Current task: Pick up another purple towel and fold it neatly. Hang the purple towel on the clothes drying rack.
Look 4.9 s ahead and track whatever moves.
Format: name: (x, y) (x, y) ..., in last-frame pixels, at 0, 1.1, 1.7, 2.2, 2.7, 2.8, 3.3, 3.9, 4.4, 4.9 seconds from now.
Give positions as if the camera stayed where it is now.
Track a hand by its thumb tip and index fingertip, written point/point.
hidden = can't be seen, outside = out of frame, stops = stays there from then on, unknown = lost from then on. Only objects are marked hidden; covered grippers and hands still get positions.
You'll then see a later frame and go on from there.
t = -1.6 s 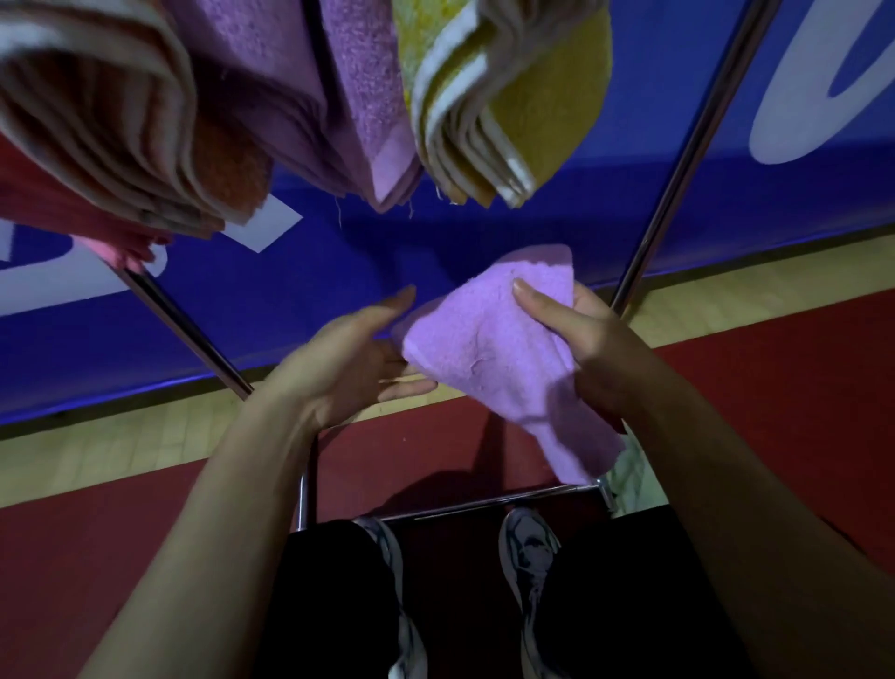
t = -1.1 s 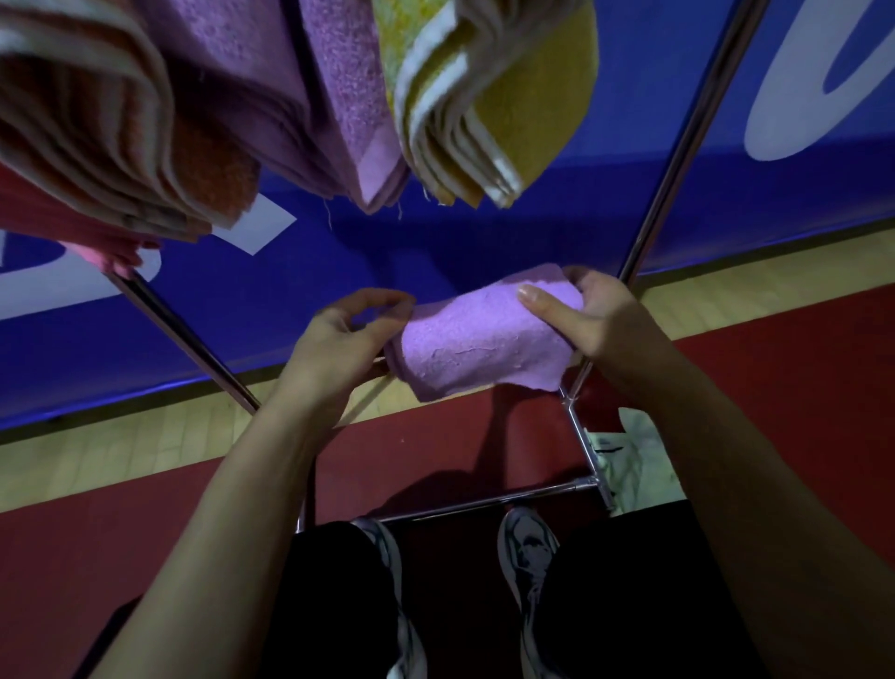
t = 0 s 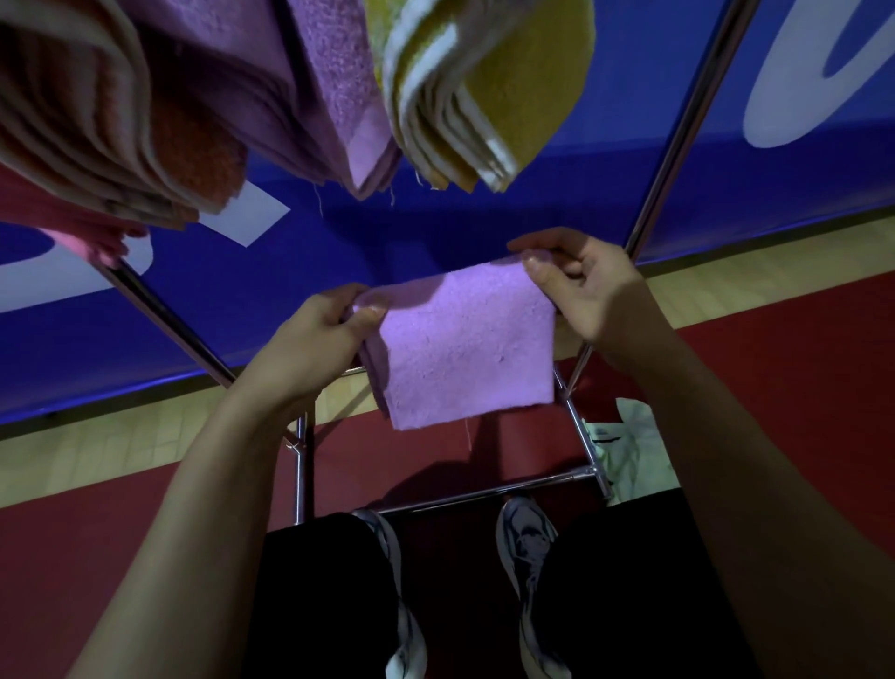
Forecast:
purple towel: (464, 343) (456, 344) (474, 353) (495, 386) (567, 429) (602, 421) (866, 345) outside outside outside
left hand: (386, 298)/(395, 321) (368, 278)/(400, 280) (459, 359)/(440, 367) (466, 353)/(483, 332) (540, 364)/(563, 301) (577, 341)/(610, 268) (892, 139)/outside unknown
right hand: (531, 262)/(517, 257) (502, 272)/(483, 278) (485, 298)/(485, 287) (523, 249)/(492, 277) (609, 222)/(600, 278) (665, 177)/(636, 236) outside unknown

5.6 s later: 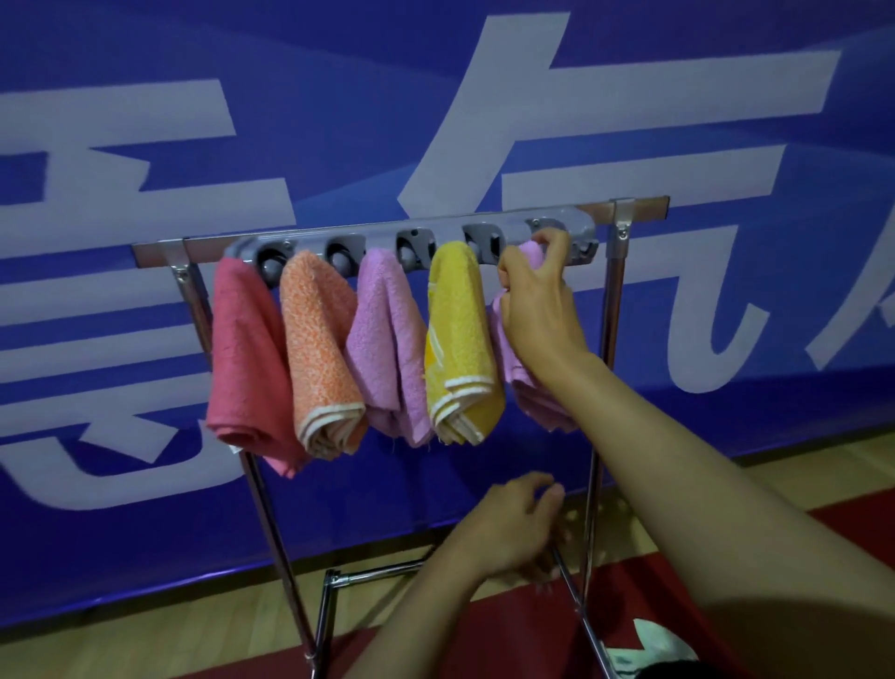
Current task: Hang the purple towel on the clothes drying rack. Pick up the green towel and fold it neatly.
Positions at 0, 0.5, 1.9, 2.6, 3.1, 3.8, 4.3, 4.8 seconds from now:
purple towel: (515, 357) (521, 309) hidden hidden hidden (543, 389) stops
light green striped towel: (652, 650) (652, 650) (652, 650) (646, 620) (648, 638) (594, 545) (470, 544) (422, 520)
left hand: (567, 482)/(559, 485) (511, 555)/(521, 565) (579, 635)/(590, 653) (563, 630)/(572, 646) (541, 654)/(549, 670) (527, 619)/(523, 595) (467, 538)/(477, 549) (404, 495)/(407, 504)
right hand: (517, 290)/(509, 280) (516, 334)/(502, 302) outside outside outside (570, 538)/(561, 545) (479, 485)/(471, 485) (510, 583)/(505, 593)

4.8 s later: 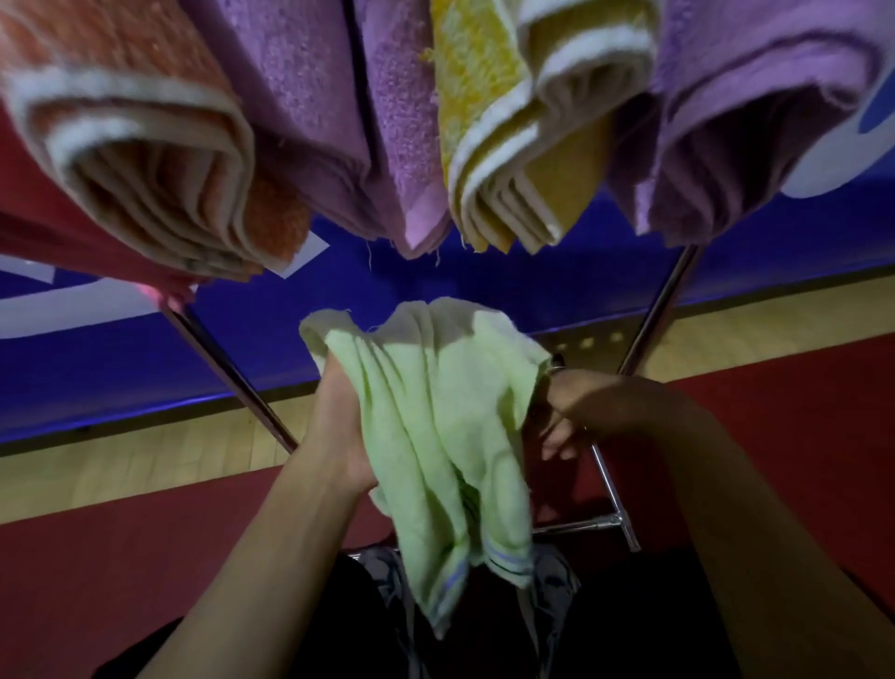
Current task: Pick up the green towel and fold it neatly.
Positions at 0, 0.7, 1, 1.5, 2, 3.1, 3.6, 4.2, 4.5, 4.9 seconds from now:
light green striped towel: (441, 427) (471, 410) (478, 394) (474, 380) (469, 440) (429, 423) (411, 457) (411, 477) (433, 476) (411, 407)
left hand: (400, 335)/(405, 355) (369, 298)/(435, 325) (399, 354)/(393, 384) (326, 323)/(320, 369) (396, 336)/(409, 362) (394, 305)/(414, 364) (388, 322)/(381, 376) (464, 392)/(411, 425) (429, 364)/(423, 401) (396, 338)/(418, 354)
right hand: (545, 440)/(541, 455) (607, 274)/(535, 299) (575, 275)/(556, 301) (598, 255)/(604, 303) (474, 325)/(467, 339) (442, 487)/(454, 446) (442, 461)/(457, 448) (450, 402)/(444, 400) (435, 399)/(460, 377) (480, 343)/(485, 366)

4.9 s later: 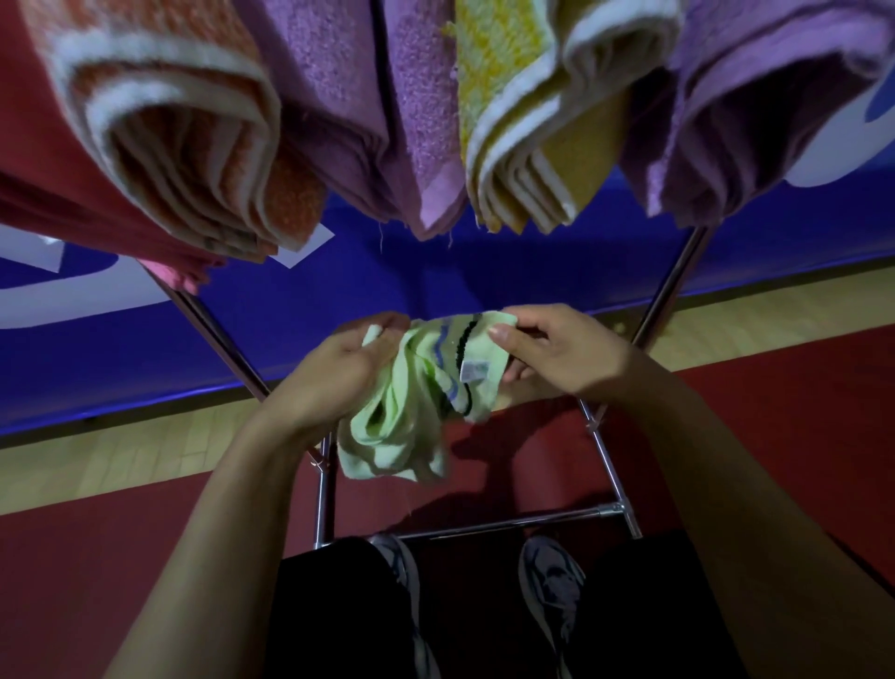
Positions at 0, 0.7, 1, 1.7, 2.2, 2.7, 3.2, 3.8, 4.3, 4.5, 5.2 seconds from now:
light green striped towel: (420, 392) (450, 471) (438, 443) (452, 428) (452, 422) (461, 421) (481, 387) (549, 374) (540, 384) (571, 374) (553, 409)
left hand: (406, 323)/(428, 339) (467, 353)/(436, 385) (478, 359)/(444, 364) (447, 331)/(446, 311) (459, 335)/(460, 330) (469, 340)/(472, 352) (390, 319)/(410, 348) (426, 352)/(422, 379) (462, 399)/(419, 426) (473, 474)/(440, 448) (546, 387)/(527, 406)
right hand: (489, 328)/(493, 352) (456, 355)/(463, 353) (458, 349)/(468, 349) (474, 333)/(476, 352) (470, 333)/(482, 337) (474, 331)/(481, 339) (593, 251)/(588, 261) (699, 220)/(686, 242) (636, 235)/(625, 239) (637, 230)/(627, 245) (595, 267)/(590, 277)

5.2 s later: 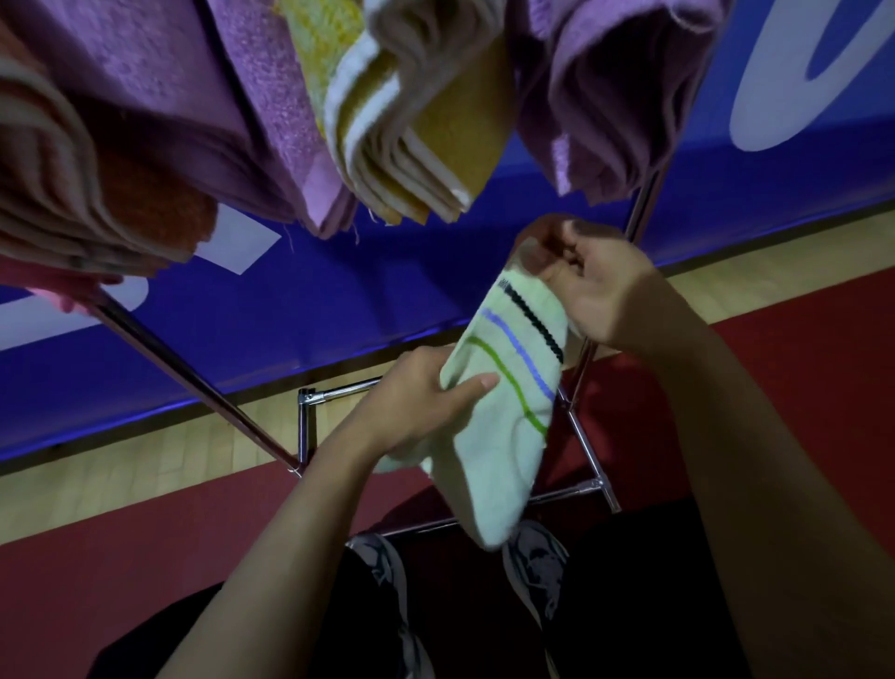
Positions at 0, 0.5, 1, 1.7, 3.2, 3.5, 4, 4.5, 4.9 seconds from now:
light green striped towel: (496, 399) (505, 366) (480, 386) (479, 400) (463, 372) (481, 440) (425, 429) (413, 395) (401, 418)
left hand: (493, 376)/(475, 397) (405, 425)/(377, 421) (354, 343)/(367, 340) (318, 311)/(354, 320) (382, 306)/(374, 334) (482, 382)/(478, 343) (381, 291)/(374, 331) (262, 288)/(270, 323) (294, 304)/(295, 340)
right hand: (524, 250)/(518, 261) (612, 231)/(612, 225) (629, 216)/(622, 236) (591, 257)/(595, 262) (533, 265)/(534, 271) (448, 333)/(452, 341) (465, 456)/(494, 441) (518, 431)/(535, 420) (492, 355)/(512, 358)

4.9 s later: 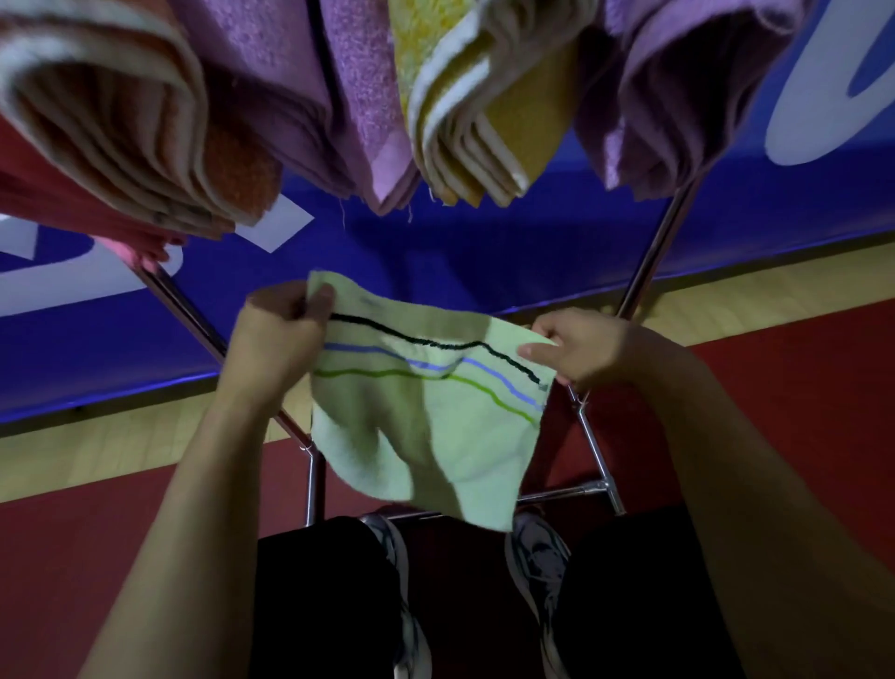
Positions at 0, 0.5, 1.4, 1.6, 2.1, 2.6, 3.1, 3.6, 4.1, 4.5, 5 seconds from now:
light green striped towel: (427, 399) (500, 408) (499, 405) (482, 400) (496, 391) (476, 365) (474, 353) (455, 380) (413, 368) (436, 356) (489, 357)
left hand: (335, 280)/(332, 316) (473, 318)/(483, 327) (465, 305)/(493, 315) (470, 295)/(493, 311) (483, 335)/(482, 334) (408, 284)/(408, 295) (391, 272)/(403, 279) (410, 297)/(444, 297) (406, 302)/(379, 292) (368, 310)/(381, 282) (407, 303)/(419, 290)
right hand: (518, 345)/(536, 350) (469, 342)/(467, 328) (484, 305)/(489, 303) (486, 303)/(488, 291) (487, 329)/(506, 322) (502, 333)/(528, 319) (506, 311)/(497, 313) (513, 272)/(483, 289) (490, 271)/(425, 300) (466, 336)/(444, 318) (508, 305)/(492, 292)

